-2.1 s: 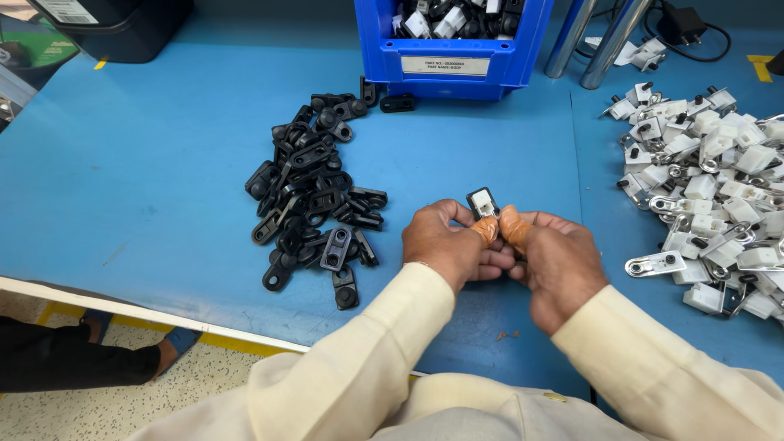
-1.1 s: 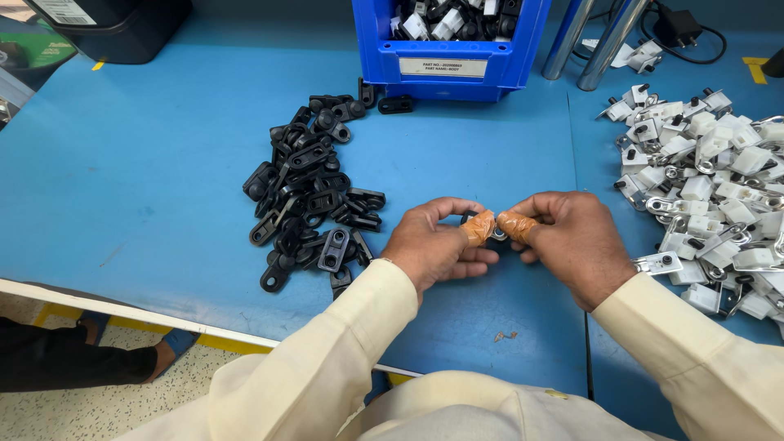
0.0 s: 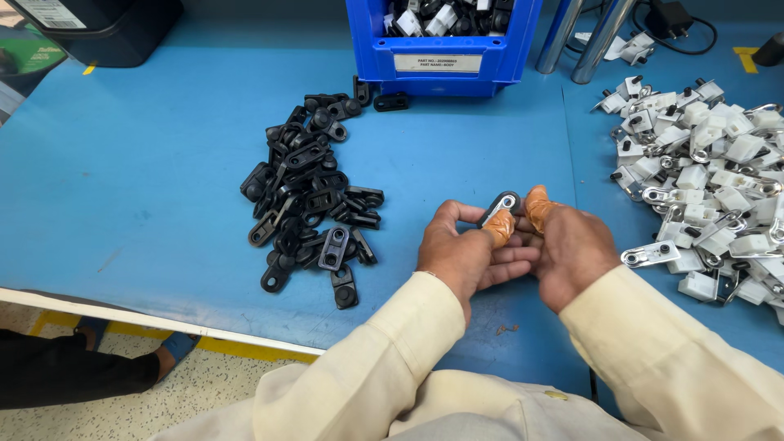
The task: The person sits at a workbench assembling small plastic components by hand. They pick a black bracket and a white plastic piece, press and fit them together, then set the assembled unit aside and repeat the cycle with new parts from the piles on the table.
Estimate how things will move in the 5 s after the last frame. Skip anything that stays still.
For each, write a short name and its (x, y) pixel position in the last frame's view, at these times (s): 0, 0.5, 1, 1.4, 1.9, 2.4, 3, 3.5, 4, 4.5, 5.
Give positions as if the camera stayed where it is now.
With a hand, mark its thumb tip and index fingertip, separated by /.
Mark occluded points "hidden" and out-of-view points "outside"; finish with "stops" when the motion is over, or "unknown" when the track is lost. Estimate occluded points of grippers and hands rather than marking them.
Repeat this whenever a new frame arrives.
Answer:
black bracket with white insert: (500, 211) (490, 203) (489, 205) (463, 10) hidden hidden hidden hidden hidden hidden hidden
black plastic bracket: (391, 102) (391, 102) (391, 102) (391, 102) (391, 102) (394, 113) (416, 152) (433, 184) (469, 210) (491, 236) (497, 237)
black plastic bracket: (361, 91) (361, 91) (361, 91) (361, 91) hidden hidden hidden (417, 166) (425, 177) (434, 190) (434, 190)
white plastic piece with metal tab: (650, 254) (650, 254) (650, 254) (650, 254) (650, 254) (650, 254) (650, 254) (567, 233) (561, 229) (565, 220) (553, 229)
left hand: (500, 230)/(490, 217) (493, 217)/(483, 201) (477, 222)/(477, 203) (388, 199)/(381, 182) (397, 126)/(365, 63) (398, 150)/(386, 141) (383, 126)/(387, 95) (417, 172)/(422, 157) (492, 226)/(486, 189) (479, 247)/(488, 216) (486, 238)/(486, 214)
right hand: (535, 194)/(521, 207) (519, 205)/(505, 208) (519, 210)/(506, 204) (502, 8)/(476, 44) (526, 279)/(514, 275) (525, 273)/(515, 270) (617, 280)/(617, 257) (578, 255)/(562, 228) (553, 242)/(571, 215) (570, 242)/(566, 206) (546, 241)/(551, 212)

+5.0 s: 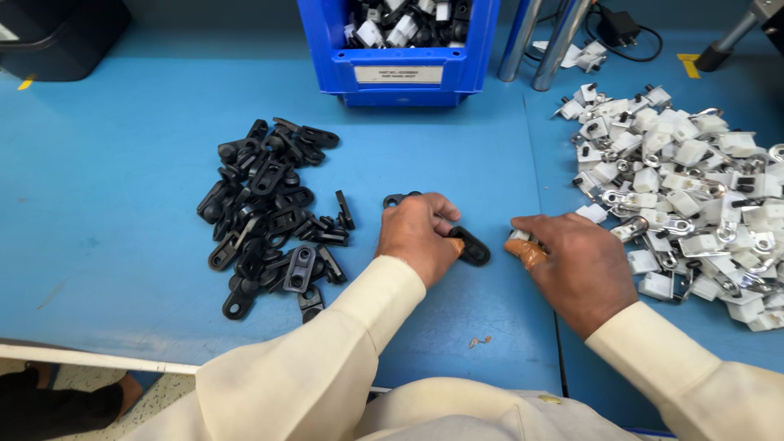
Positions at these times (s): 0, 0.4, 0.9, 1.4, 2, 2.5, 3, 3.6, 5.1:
black plastic bracket: (468, 246) (520, 256) (519, 263) (505, 254) (504, 251) (503, 248) (512, 259) (503, 260) (500, 259)
white plastic piece with metal tab: (521, 236) (531, 238) (520, 239) (519, 242) (513, 251) (512, 238) (515, 239) (506, 240) (508, 236)
left hand: (458, 248)/(456, 223) (510, 249)/(505, 235) (494, 261)/(483, 264) (487, 251)/(487, 257) (484, 249)/(491, 257) (498, 267)/(495, 268) (494, 249)/(494, 256) (481, 259)/(469, 265) (477, 253)/(476, 248)
right hand: (516, 248)/(518, 218) (532, 256)/(537, 224) (526, 259)/(524, 220) (518, 254)/(522, 233) (518, 263)/(510, 240) (526, 251)/(513, 223) (520, 247)/(508, 226) (511, 257)/(504, 228) (501, 247)/(504, 226)

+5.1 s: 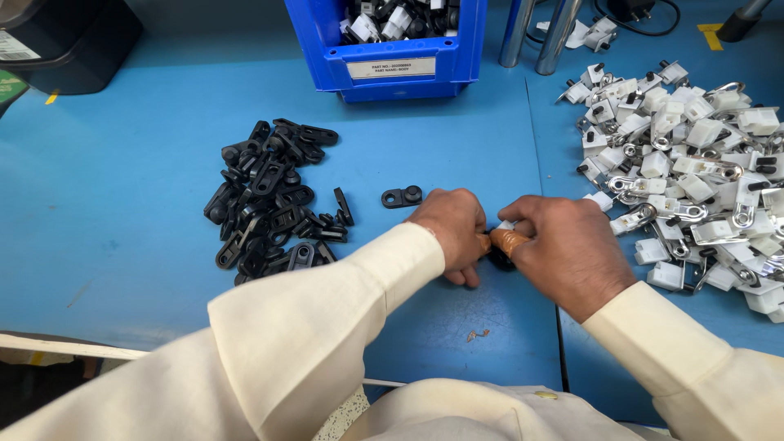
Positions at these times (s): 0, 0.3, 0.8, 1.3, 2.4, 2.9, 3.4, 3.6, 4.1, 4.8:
black plastic bracket: (500, 251) (502, 243) (502, 246) (491, 242) (469, 238) (456, 231) (469, 228) (462, 223) (465, 217) (472, 229)
white plastic piece with metal tab: (506, 228) (509, 227) (510, 234) hidden (462, 229) (449, 224) (463, 222) (457, 216) (461, 211) (481, 232)
left hand: (478, 245)/(478, 240) (495, 255)/(486, 256) (488, 244)/(493, 251) (485, 239)/(488, 247) (470, 247)/(467, 255) (459, 241)/(460, 250) (466, 242)/(470, 250) (465, 230)/(460, 248) (471, 232)/(471, 241) (463, 241)/(458, 201)
right hand: (502, 238)/(506, 217) (503, 235)/(512, 229) (507, 231)/(505, 229) (499, 219)/(495, 219) (477, 218)/(479, 236) (493, 238)/(471, 224) (500, 222)/(485, 230) (495, 228)/(485, 240) (498, 229)/(487, 236) (498, 228)/(493, 231)

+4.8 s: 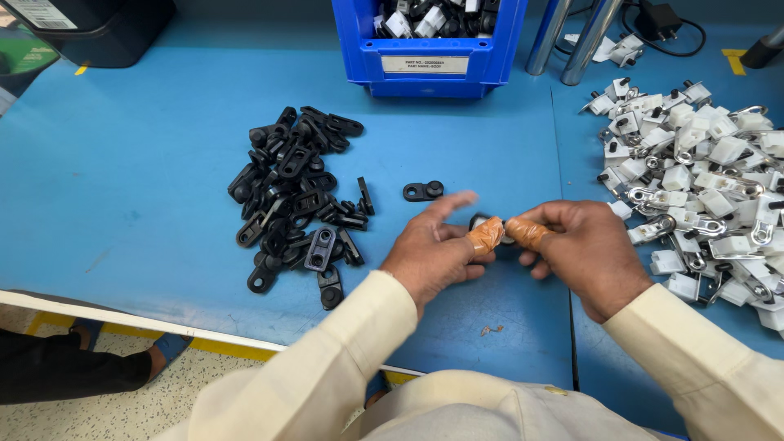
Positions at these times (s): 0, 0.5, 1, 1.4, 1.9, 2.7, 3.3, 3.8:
black plastic bracket: (489, 229) (497, 217) (501, 218) (506, 213) (504, 207) (496, 206) (486, 230) (482, 233)
white plastic piece with metal tab: (497, 233) (499, 217) (504, 216) (510, 211) (505, 204) (495, 203) (485, 229) (483, 233)
left hand: (480, 240)/(477, 200) (490, 218)/(492, 211) (485, 241)/(495, 226) (500, 227)/(500, 224) (489, 226)/(497, 215) (488, 223)/(493, 219) (507, 241)/(496, 227) (506, 232)/(491, 229)
right hand: (515, 230)/(509, 232) (528, 208)/(518, 220) (537, 197)/(525, 213) (532, 193)/(522, 212) (530, 215)/(514, 215) (519, 235)/(508, 223) (513, 235)/(504, 236) (536, 201)/(515, 223)

